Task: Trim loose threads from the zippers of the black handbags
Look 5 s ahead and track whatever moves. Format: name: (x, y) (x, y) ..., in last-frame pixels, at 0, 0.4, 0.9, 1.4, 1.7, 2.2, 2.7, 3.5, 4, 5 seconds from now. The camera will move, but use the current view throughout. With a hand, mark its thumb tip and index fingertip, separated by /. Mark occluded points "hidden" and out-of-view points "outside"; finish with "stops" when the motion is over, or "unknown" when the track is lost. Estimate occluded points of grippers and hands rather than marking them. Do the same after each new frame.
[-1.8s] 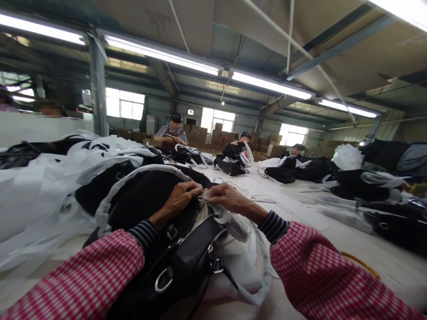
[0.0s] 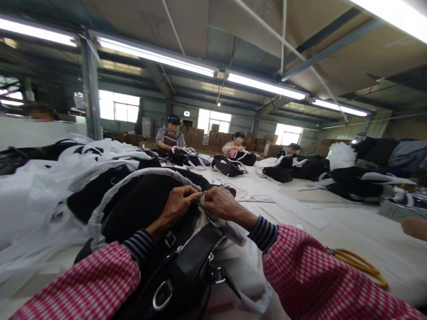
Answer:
coiled strap in white wrapping: (230, 229) (230, 229) (230, 230) (230, 231) (230, 233) (230, 235) (224, 219) (221, 218) (231, 232) (229, 239)
left hand: (204, 194)/(200, 198) (204, 194)/(198, 200) (205, 200)/(203, 198) (202, 194)/(197, 190) (204, 197)/(201, 191) (203, 201)/(204, 200) (201, 202)/(199, 205) (202, 200)/(200, 204) (194, 190)/(192, 196) (201, 205)/(201, 207)
right hand: (207, 204)/(208, 209) (206, 204)/(206, 209) (206, 205)/(205, 208) (203, 206)/(199, 204) (203, 205)/(202, 204) (205, 206)/(204, 207) (219, 214)/(217, 211) (223, 230)/(214, 240) (200, 194)/(200, 196) (202, 200)/(202, 202)

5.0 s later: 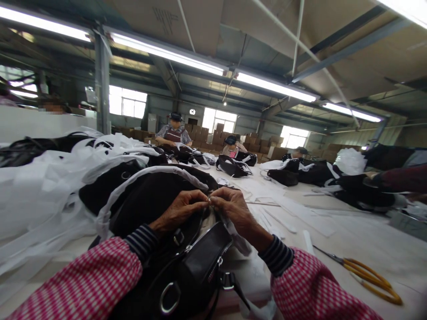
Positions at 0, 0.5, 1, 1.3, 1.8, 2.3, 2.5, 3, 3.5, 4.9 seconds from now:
black handbag with white-wrapped handles: (172, 244) (172, 244) (172, 244) (171, 244) (170, 245) (175, 244) (172, 240) (171, 234) (173, 235) (174, 244)
coiled strap in white wrapping: (238, 240) (238, 241) (240, 243) (241, 243) (238, 244) (244, 243) (237, 224) (245, 218) (234, 217) (218, 217)
left hand: (209, 204)/(209, 206) (209, 206)/(209, 208) (209, 206)/(207, 209) (208, 207)/(209, 209) (208, 205)/(206, 209) (212, 208)/(212, 200) (210, 220)/(202, 211) (208, 219)/(199, 215) (203, 203)/(199, 206) (154, 203)/(162, 187)
right hand: (211, 199)/(210, 201) (212, 203)/(209, 206) (210, 206)/(208, 208) (211, 205)/(209, 206) (209, 204)/(208, 206) (220, 202)/(220, 203) (234, 235)/(232, 215) (244, 224)/(240, 211) (238, 230)/(233, 213) (237, 226)/(233, 236)

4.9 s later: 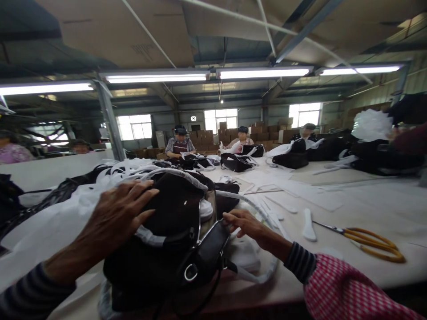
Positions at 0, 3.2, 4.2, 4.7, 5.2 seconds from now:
black handbag with white-wrapped handles: (170, 236) (161, 105) (194, 157) stops
black handbag with white-wrapped handles: (113, 200) (113, 200) (135, 167) (173, 223) (169, 235)
left hand: (149, 208)/(156, 195) (130, 153)/(120, 147) (132, 142)/(122, 143) (154, 248)/(175, 241) outside/(226, 296)
right hand: (223, 215)/(224, 224) (187, 148)/(194, 142) (179, 219)/(180, 211) unknown

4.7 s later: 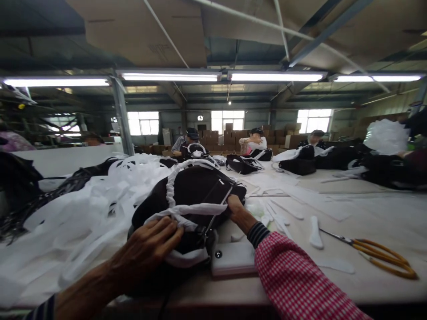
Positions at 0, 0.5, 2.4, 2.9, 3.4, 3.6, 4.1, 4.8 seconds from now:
black handbag with white-wrapped handles: (183, 218) (180, 229) (194, 202) (185, 207) (194, 230) (194, 228) (193, 225) (199, 227)
left hand: (167, 239)/(186, 235) outside/(240, 290) (182, 124)/(172, 128) unknown

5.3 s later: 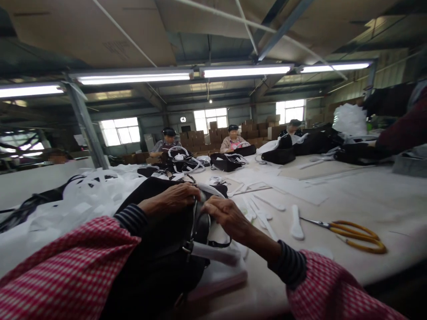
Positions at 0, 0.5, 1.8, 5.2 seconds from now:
black handbag with white-wrapped handles: (167, 244) (152, 250) (159, 250) hidden
left hand: (194, 200)/(198, 202) (178, 208)/(166, 216) (177, 205)/(188, 198) unknown
right hand: (206, 209)/(202, 221) (199, 224)/(205, 232) (192, 207)/(190, 208) (223, 182)/(221, 180)

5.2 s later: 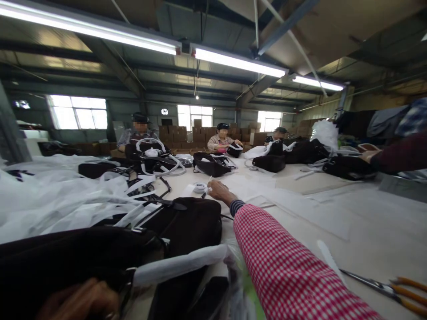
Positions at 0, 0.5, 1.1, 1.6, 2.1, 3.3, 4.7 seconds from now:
coiled strap in white wrapping: (199, 188) (198, 191) (248, 197) hidden hidden hidden hidden
small green tag: hidden hidden (259, 299) (259, 299) (259, 299) (255, 289) outside
right hand: (211, 193)/(207, 189) (201, 194)/(203, 191) (243, 199)/(249, 197) outside (288, 306)/(270, 308) (281, 316)/(262, 296) unknown

